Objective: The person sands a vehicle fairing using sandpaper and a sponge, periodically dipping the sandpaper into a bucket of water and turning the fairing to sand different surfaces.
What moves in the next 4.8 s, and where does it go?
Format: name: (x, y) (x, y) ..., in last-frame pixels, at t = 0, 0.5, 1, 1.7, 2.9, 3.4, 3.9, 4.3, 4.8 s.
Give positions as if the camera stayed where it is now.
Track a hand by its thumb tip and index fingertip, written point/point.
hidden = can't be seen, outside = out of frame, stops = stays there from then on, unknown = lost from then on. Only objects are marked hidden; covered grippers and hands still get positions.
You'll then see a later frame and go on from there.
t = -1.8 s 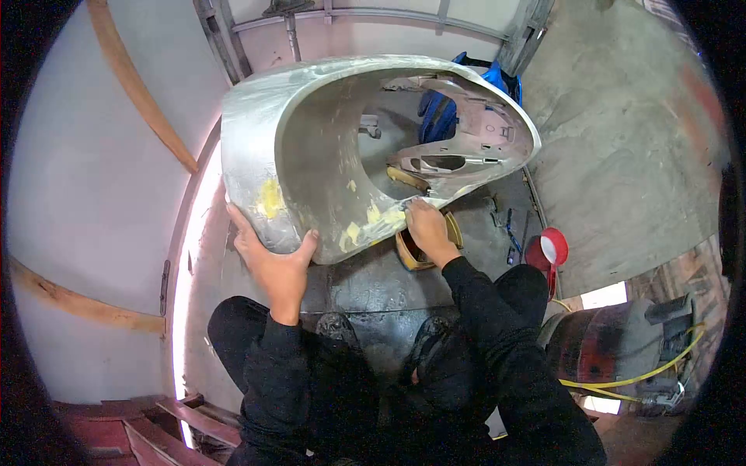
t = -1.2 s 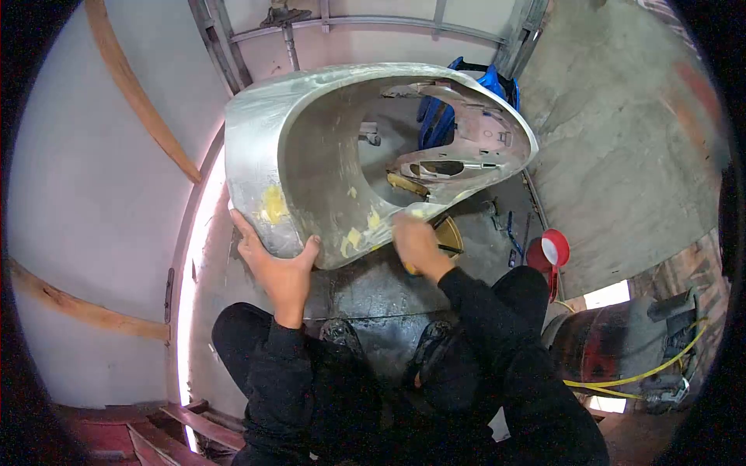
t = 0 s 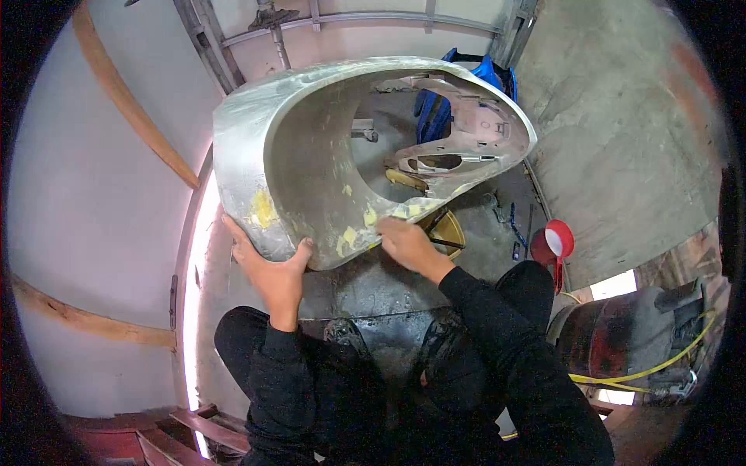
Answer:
small dark piece of sandpaper: (380, 227) (387, 225) (388, 225) (422, 210) (415, 209) (407, 210) (400, 212) (372, 226) (358, 231)
right hand: (389, 232)/(386, 228) (389, 237)/(386, 232) (393, 236)/(388, 227) (423, 217)/(423, 216) (415, 219)/(414, 213) (405, 219)/(403, 213) (401, 222)/(401, 216) (382, 243)/(374, 233) (367, 239)/(368, 239)

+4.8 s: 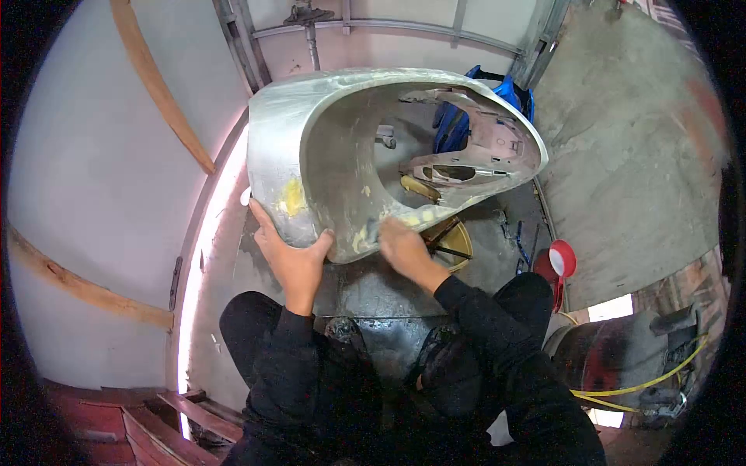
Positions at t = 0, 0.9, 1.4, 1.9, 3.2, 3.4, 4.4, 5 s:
silver vehicle fairing with yellow filler patches: (364, 164) (359, 168) (369, 164) (370, 157) (362, 169) (362, 170) (359, 175) (351, 207)
small dark piece of sandpaper: (373, 231) (435, 246) hidden hidden (391, 236) (404, 235) (408, 226) (419, 241)
yellow water bucket: (443, 243) (443, 243) (437, 252) (413, 258) (428, 259) stops
left hand: (326, 235)/(249, 201) (324, 232)/(246, 203) (330, 226)/(257, 200) (333, 223)/(261, 190) (326, 239)/(252, 214) (327, 244)/(254, 220) (327, 245)/(269, 206) (310, 214)/(299, 157)
right hand: (381, 238)/(381, 239) (435, 245)/(441, 246) (423, 259)/(424, 257) (400, 265)/(404, 265) (402, 245)/(394, 238) (414, 243)/(407, 233) (415, 237)/(408, 222) (428, 249)/(421, 237)

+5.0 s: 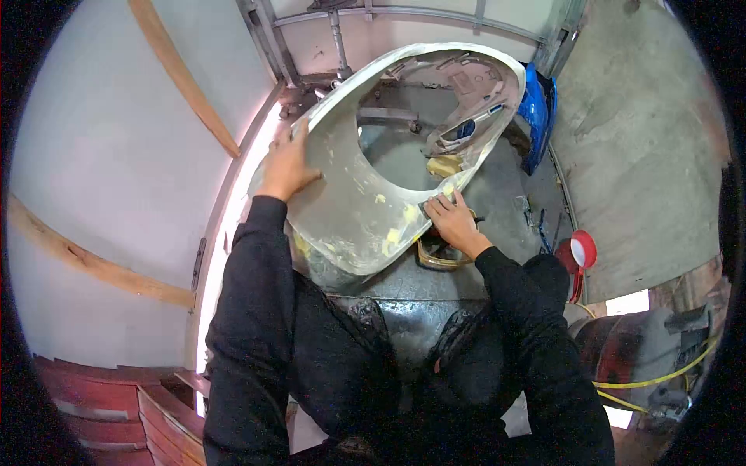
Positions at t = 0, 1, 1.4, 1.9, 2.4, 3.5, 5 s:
silver vehicle fairing with yellow filler patches: (356, 169) (362, 155) (363, 136) (356, 126) (357, 126) (362, 123) (364, 121)
small dark piece of sandpaper: (425, 209) (421, 200) (417, 192) (405, 198) (366, 206) (381, 191) (382, 187)
left hand: (315, 173)/(305, 120) (380, 241)/(393, 195) (335, 193)/(260, 162) (324, 194)/(254, 164) (327, 190)/(256, 159) (330, 187)/(258, 154) (327, 182)/(259, 147)
right hand: (435, 217)/(427, 204) (431, 212)/(423, 197) (425, 206)/(419, 189) (413, 210)/(406, 198) (374, 222)/(366, 208) (382, 208)/(378, 193) (385, 200)/(382, 189)

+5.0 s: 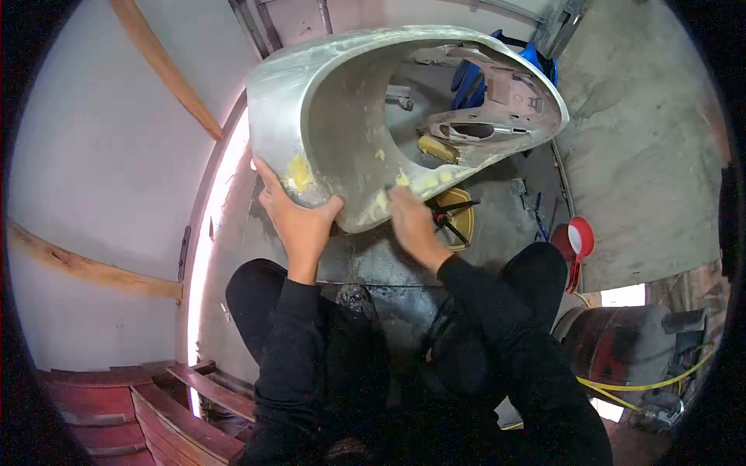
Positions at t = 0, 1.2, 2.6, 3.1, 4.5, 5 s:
small dark piece of sandpaper: (390, 192) (372, 208) (398, 188) (409, 179) (418, 194) (426, 192)
left hand: (335, 200)/(252, 162) (337, 204)/(256, 171) (341, 204)/(261, 171) (339, 204)/(257, 172) (334, 205)/(255, 172) (331, 212)/(256, 183)
right hand: (394, 207)/(390, 194) (349, 246)/(374, 206) (371, 214)/(395, 187) (386, 200)/(409, 180) (429, 207)/(423, 194) (433, 209)/(427, 193)

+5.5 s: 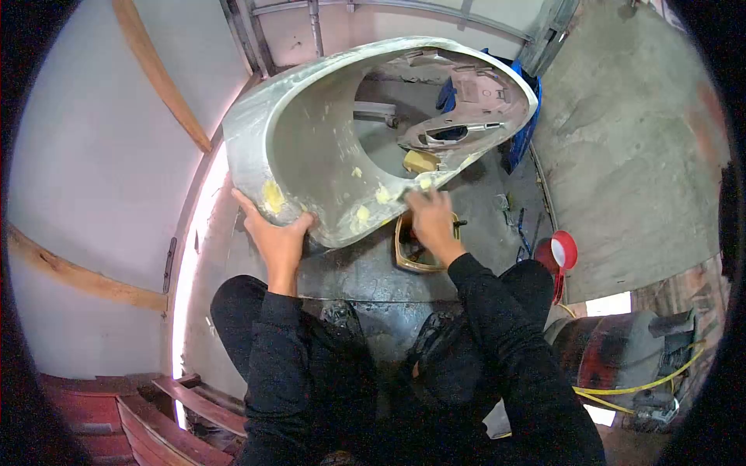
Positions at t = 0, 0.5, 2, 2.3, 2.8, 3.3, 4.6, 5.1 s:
silver vehicle fairing with yellow filler patches: (349, 143) (348, 146) (341, 179) (346, 179) (353, 179) stops
small dark piece of sandpaper: (409, 196) (420, 194) (405, 191) (406, 193) (415, 197) (405, 210) (404, 211) (445, 174)
left hand: (305, 219)/(236, 193) (306, 222)/(235, 200) (289, 231)/(256, 226) (308, 239)/(270, 237) (386, 247)/(362, 209) (395, 249)/(387, 213) (393, 244)/(380, 212) (394, 245)/(380, 213)
right hand: (417, 211)/(411, 195) (420, 203)/(416, 192) (403, 197)/(429, 196) (406, 196)/(433, 195) (419, 203)/(435, 189) (413, 216)/(415, 210) (412, 221)/(420, 220) (446, 183)/(456, 186)

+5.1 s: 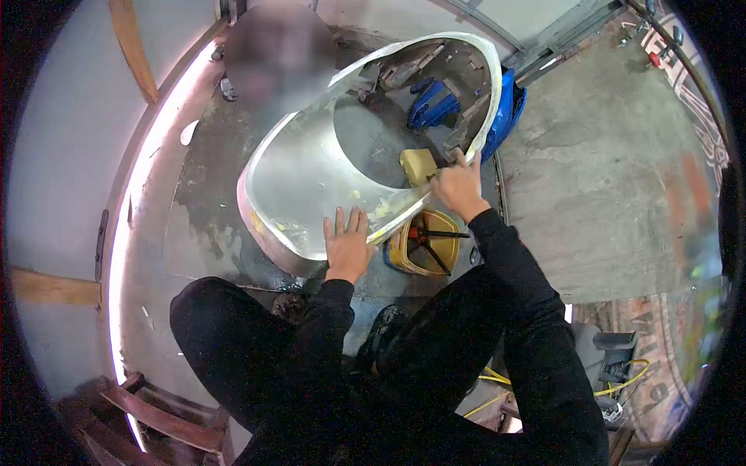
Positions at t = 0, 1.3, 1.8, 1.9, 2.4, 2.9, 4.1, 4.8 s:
small dark piece of sandpaper: (434, 178) (381, 209) (380, 214) (379, 213) (373, 213) (369, 222) (384, 202) (387, 197)
left hand: (374, 248)/(363, 212) (372, 248)/(359, 211) (372, 247)/(356, 210) (371, 249)/(353, 211) (370, 248)/(344, 208) (363, 241)/(343, 207) (409, 254)/(388, 203) (414, 242)/(388, 202)
right hand: (433, 187)/(442, 192) (384, 213)/(389, 217) (382, 215)/(390, 212) (385, 221)/(391, 216) (373, 225)/(379, 214) (368, 229)/(374, 221) (413, 187)/(439, 189) (410, 194)/(437, 193)

